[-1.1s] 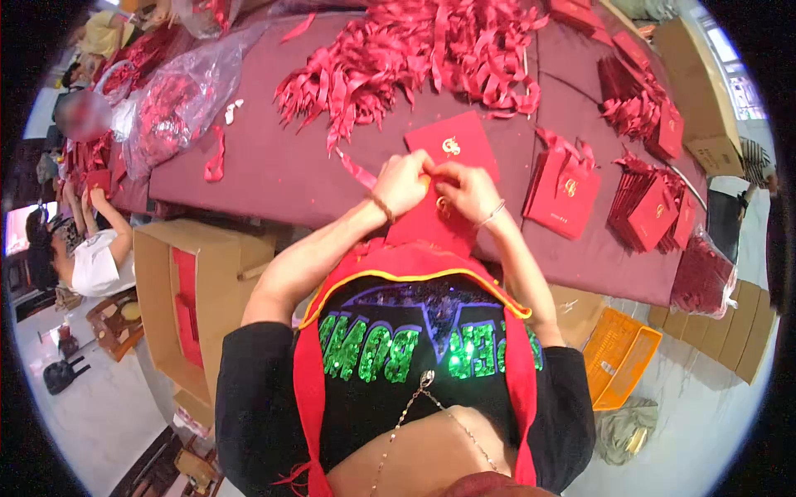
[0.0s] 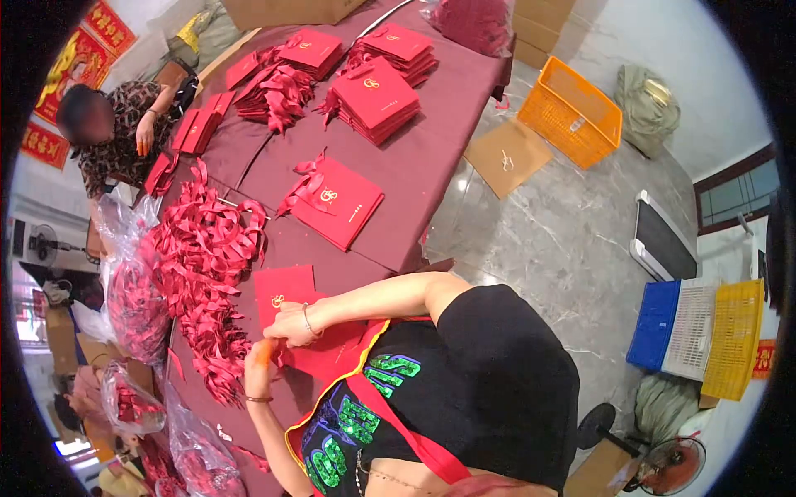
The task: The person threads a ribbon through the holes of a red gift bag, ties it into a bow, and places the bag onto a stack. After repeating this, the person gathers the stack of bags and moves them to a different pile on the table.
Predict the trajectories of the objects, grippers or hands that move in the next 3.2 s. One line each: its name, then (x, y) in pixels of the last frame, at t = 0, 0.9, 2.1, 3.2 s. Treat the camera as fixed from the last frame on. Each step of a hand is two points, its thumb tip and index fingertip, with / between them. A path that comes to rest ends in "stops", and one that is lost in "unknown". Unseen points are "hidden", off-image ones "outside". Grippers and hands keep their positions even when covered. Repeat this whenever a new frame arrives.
red gift bag with gold logo: (326, 349) (290, 364) (272, 331) (416, 220)
red ribbon: (281, 355) (279, 351) (246, 311) hidden
left hand: (274, 348)/(273, 349) (246, 339)/(242, 329) (256, 329)/(248, 324) (476, 152)/(475, 142)
right hand: (289, 346)/(278, 345) (297, 332)/(282, 328) (320, 339)/(289, 314) (523, 204)/(520, 197)

